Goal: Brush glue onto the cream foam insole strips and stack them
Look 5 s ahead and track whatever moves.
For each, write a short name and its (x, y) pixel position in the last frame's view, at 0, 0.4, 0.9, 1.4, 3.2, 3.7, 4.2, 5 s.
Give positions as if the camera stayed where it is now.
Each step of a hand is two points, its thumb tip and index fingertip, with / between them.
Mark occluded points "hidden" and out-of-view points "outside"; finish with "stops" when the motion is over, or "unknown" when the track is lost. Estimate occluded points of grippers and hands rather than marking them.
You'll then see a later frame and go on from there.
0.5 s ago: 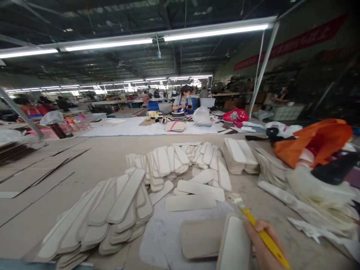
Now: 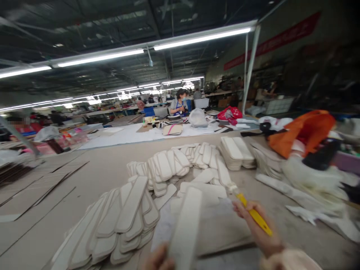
yellow-handled glue brush: (251, 211) (296, 218) (280, 227) (223, 231) (356, 194) outside (315, 212) (219, 232)
cream foam strip with beige backing: (186, 229) (125, 173) stops
left hand: (167, 239)/(168, 229) (134, 192)/(127, 192) (204, 253)/(197, 222) (201, 253)/(189, 216) unknown
right hand: (238, 207)/(248, 209) (293, 213)/(284, 212) (283, 221)/(267, 222) (220, 225)/(216, 232) (341, 190)/(337, 192) outside unknown

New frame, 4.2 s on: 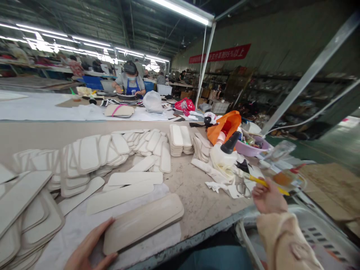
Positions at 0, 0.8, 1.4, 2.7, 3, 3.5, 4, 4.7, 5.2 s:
yellow-handled glue brush: (216, 187) (130, 231) (170, 213) (183, 209) (190, 207) (131, 236) (160, 216) (193, 203) (190, 207)

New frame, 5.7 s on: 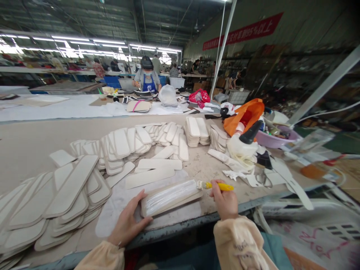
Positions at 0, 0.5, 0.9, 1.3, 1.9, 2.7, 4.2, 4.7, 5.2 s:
yellow-handled glue brush: (215, 186) (230, 182) (233, 180) (233, 179) (216, 179) (200, 180) (198, 185) (198, 188) (201, 192)
beige rounded backing strip: (172, 197) (172, 197) (172, 197) (172, 197) (172, 197) (172, 197) (169, 198) (168, 190) (179, 192)
cream foam insole strip: (150, 178) (150, 178) (150, 176) (153, 165) (178, 193) (171, 195) (169, 196) (169, 189) (180, 192)
left hand: (148, 215)/(143, 192) (137, 203)/(136, 192) (131, 184)/(130, 175) (132, 181)/(130, 179) (152, 200)/(155, 201) (145, 203)/(147, 196) (149, 201)/(145, 198) (156, 182)/(149, 175) (175, 172)/(168, 165)
right hand: (212, 181)/(210, 186) (234, 179)/(229, 179) (238, 177)/(231, 176) (232, 178)/(227, 176) (205, 178)/(213, 178) (194, 181)/(196, 179) (193, 189)/(193, 186) (188, 194)/(194, 188) (190, 193)/(198, 191)

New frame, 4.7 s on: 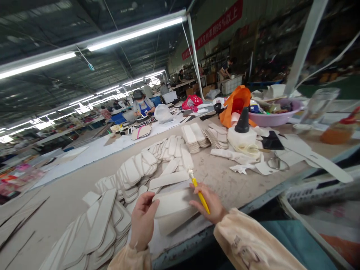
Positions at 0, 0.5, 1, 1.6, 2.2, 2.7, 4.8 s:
yellow-handled glue brush: (200, 194) (199, 198) (200, 197) (203, 194) (202, 196) (198, 198) (192, 206)
beige rounded backing strip: (173, 203) (180, 206) (179, 206) (162, 197) (161, 198) (154, 201) (140, 228)
cream foam insole strip: (173, 202) (179, 203) (180, 203) (164, 195) (164, 196) (157, 198) (143, 226)
left hand: (157, 200)/(152, 195) (166, 187)/(161, 182) (171, 190)/(167, 182) (140, 184)/(138, 181) (146, 187)/(143, 182) (153, 195)/(150, 189) (126, 219)/(127, 212)
right hand: (192, 202)/(195, 196) (188, 202)/(196, 198) (188, 200)/(198, 198) (192, 199)/(200, 195) (191, 197)/(200, 196) (189, 201)/(198, 198) (184, 214)/(192, 207)

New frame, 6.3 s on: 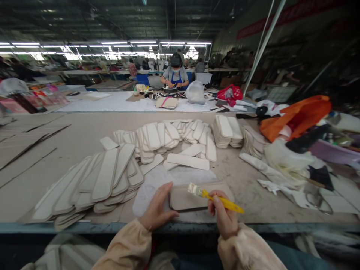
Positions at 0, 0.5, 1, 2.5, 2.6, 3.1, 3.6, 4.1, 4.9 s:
yellow-handled glue brush: (216, 199) (196, 200) (237, 195) (248, 196) (250, 200) (204, 209) (255, 199) (231, 202) (274, 204)
left hand: (177, 215)/(173, 186) (178, 208)/(175, 184) (177, 206)/(175, 184) (177, 206)/(175, 185) (177, 207)/(175, 185) (177, 206)/(175, 184) (177, 206)/(175, 184) (177, 206)/(175, 185) (176, 166)/(176, 158)
right hand: (216, 198)/(211, 196) (193, 197)/(190, 201) (235, 191)/(230, 193) (246, 192)/(241, 194) (245, 194)/(241, 193) (201, 206)/(196, 210) (250, 192)/(245, 192) (225, 201)/(220, 197) (270, 198)/(261, 195)

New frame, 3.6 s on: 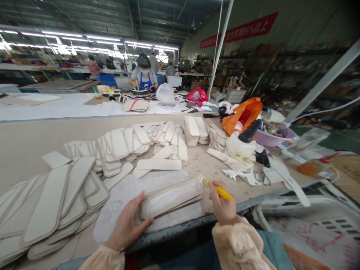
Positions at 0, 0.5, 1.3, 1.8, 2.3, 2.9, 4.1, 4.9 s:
yellow-handled glue brush: (216, 189) (197, 198) (227, 190) (226, 188) (232, 183) (212, 183) (199, 182) (194, 182)
cream foam insole strip: (159, 164) (159, 164) (162, 165) (164, 164) (172, 160) (174, 195) (169, 195) (168, 198)
left hand: (148, 215)/(144, 192) (148, 215)/(145, 194) (146, 172)/(146, 163) (151, 168)/(152, 164) (154, 162)/(154, 163) (153, 198)/(153, 187) (145, 203)/(143, 199) (150, 202)/(142, 206)
right hand: (211, 184)/(209, 185) (192, 198)/(188, 195) (224, 187)/(218, 185) (222, 186)/(217, 185) (224, 184)/(223, 180) (202, 183)/(208, 183) (193, 184)/(195, 182) (188, 188)/(186, 186)

